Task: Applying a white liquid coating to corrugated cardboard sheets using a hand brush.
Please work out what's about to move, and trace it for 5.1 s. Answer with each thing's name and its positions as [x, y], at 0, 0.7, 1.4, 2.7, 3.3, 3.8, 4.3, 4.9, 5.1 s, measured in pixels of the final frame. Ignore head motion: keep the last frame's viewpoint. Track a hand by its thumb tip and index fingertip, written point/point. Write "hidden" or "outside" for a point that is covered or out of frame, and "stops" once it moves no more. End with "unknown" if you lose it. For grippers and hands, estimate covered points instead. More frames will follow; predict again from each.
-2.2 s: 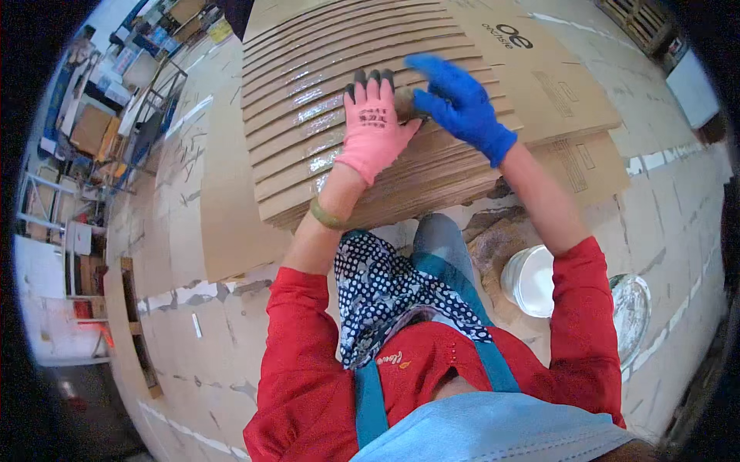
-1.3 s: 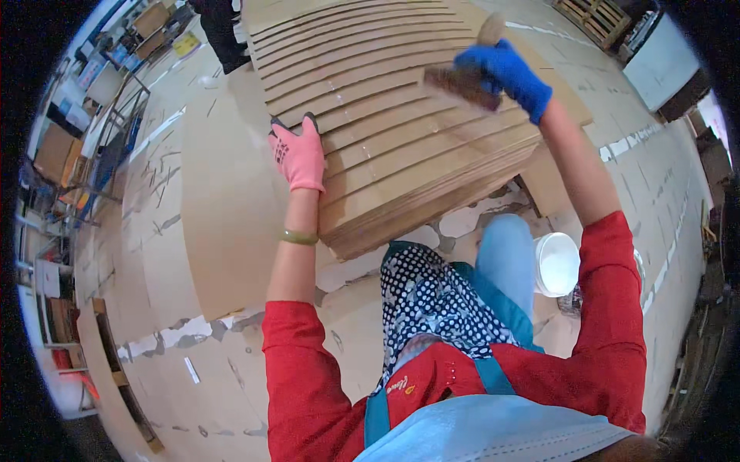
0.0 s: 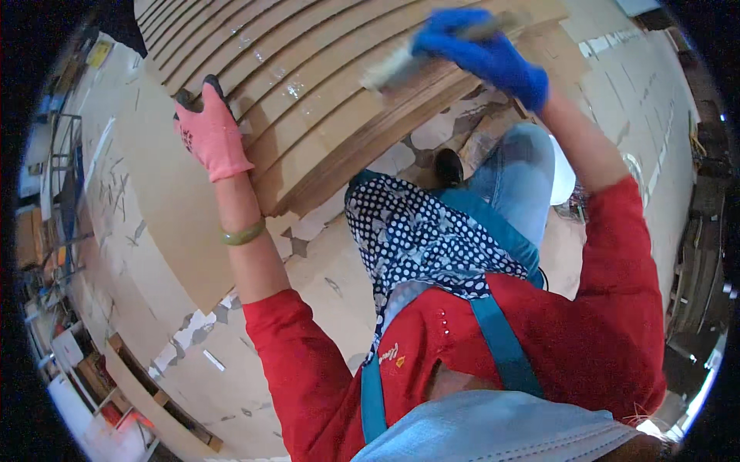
wide wooden-handled brush: [419, 58] [427, 153] [386, 92] [482, 25] [506, 100] [540, 84] [540, 55] [516, 86] [552, 112]
right hand: [426, 44]/[415, 46] [434, 178]/[420, 160] [384, 93]/[377, 79] outside [502, 89]/[492, 87] [556, 90]/[542, 82] [515, 48]/[496, 41] [521, 93]/[506, 80] [567, 120]/[557, 112]

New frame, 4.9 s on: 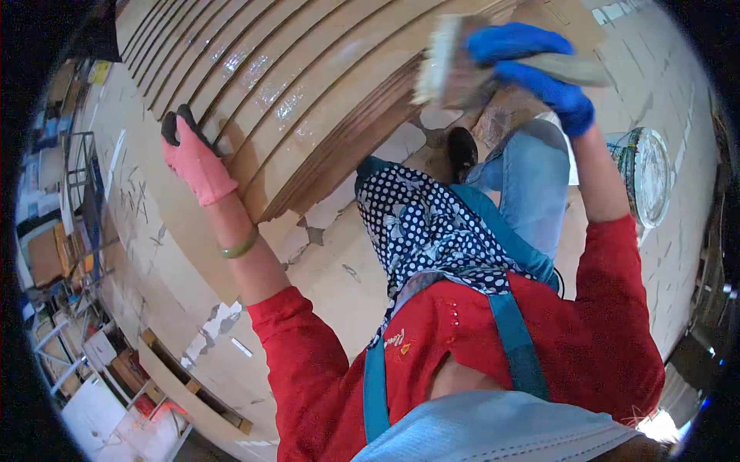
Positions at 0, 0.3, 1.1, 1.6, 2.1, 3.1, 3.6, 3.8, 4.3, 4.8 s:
wide wooden-handled brush: [486, 65] [556, 85] [506, 116] [515, 111] hidden hidden hidden hidden hidden hidden
left hand: [179, 116]/[178, 111] [179, 115]/[180, 111] [164, 140]/[159, 136] [180, 130]/[172, 126] [187, 120]/[178, 117] [184, 125]/[179, 120] [181, 126]/[179, 118] stops
right hand: [510, 68]/[489, 55] [577, 92]/[566, 83] [496, 103]/[496, 109] [521, 14]/[518, 12] outside outside outside stops

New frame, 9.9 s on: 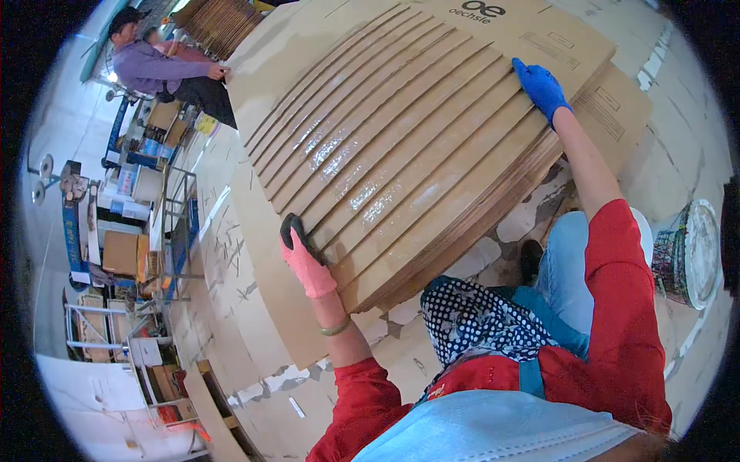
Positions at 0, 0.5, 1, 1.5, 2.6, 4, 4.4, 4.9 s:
left hand: [292, 226]/[293, 215] [293, 226]/[293, 215] [294, 225]/[293, 215] [293, 225]/[293, 215] [293, 226]/[294, 215] [311, 201]/[289, 211] stops
right hand: [517, 65]/[524, 72] [515, 64]/[523, 73] [517, 67]/[521, 68] [518, 69]/[518, 65] [519, 65]/[529, 74] [567, 235]/[567, 237] [576, 273]/[575, 276] [562, 229]/[560, 232]

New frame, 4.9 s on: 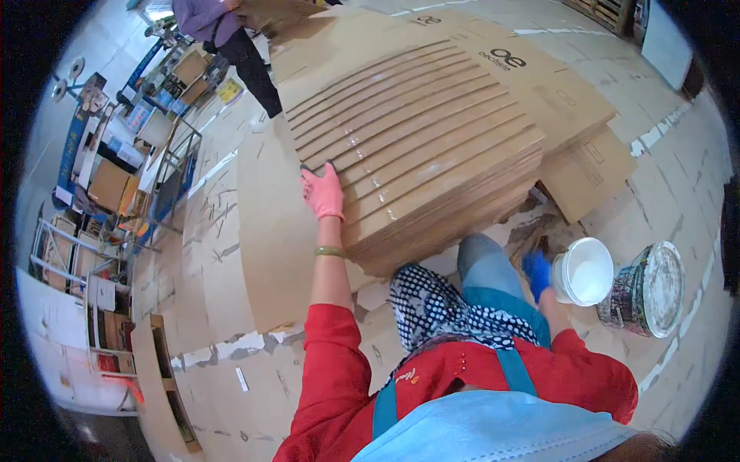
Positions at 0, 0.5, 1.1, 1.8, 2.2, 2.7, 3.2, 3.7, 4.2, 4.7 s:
fanned stack of cardboard sheets: [399, 127] [412, 130] [399, 156] [409, 144] [402, 143] [404, 142] [399, 144] [398, 141] [391, 151] [413, 164]
left hand: [318, 171]/[293, 177] [328, 222]/[328, 220] [321, 244]/[322, 259] [303, 231]/[301, 236] [303, 226]/[297, 237] [316, 253]/[314, 266] [297, 239]/[310, 239] [305, 229]/[299, 240] [312, 220]/[309, 231] [319, 233]/[316, 222]
right hand: [523, 249]/[521, 251] [518, 111]/[519, 99] [519, 136]/[513, 117] [518, 115]/[516, 112] [513, 114]/[515, 111] [513, 111]/[521, 119] [519, 111]/[519, 109] [514, 115]/[513, 108] [497, 105]/[488, 99] [525, 99]/[520, 103]

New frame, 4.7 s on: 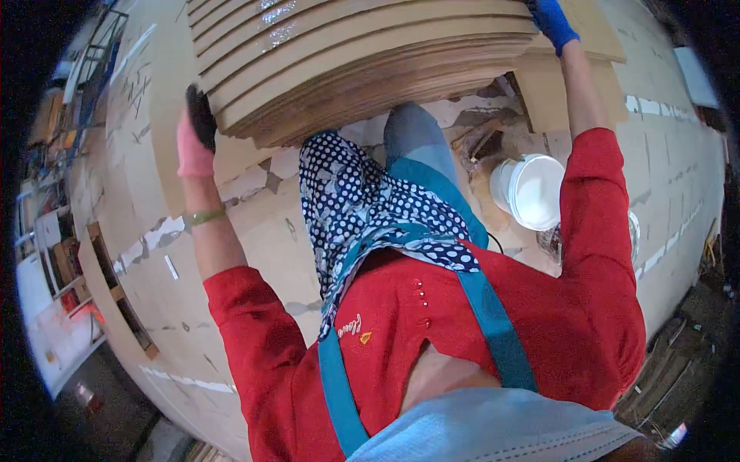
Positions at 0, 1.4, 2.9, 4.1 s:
fanned stack of cardboard sheets: [347, 17] [331, 29] outside outside
left hand: [211, 106]/[209, 93] [189, 138]/[193, 135] [180, 116]/[184, 119] [168, 126]/[182, 119]
right hand: outside [519, 15]/[511, 21] [508, 7]/[513, 2] outside/[509, 1]

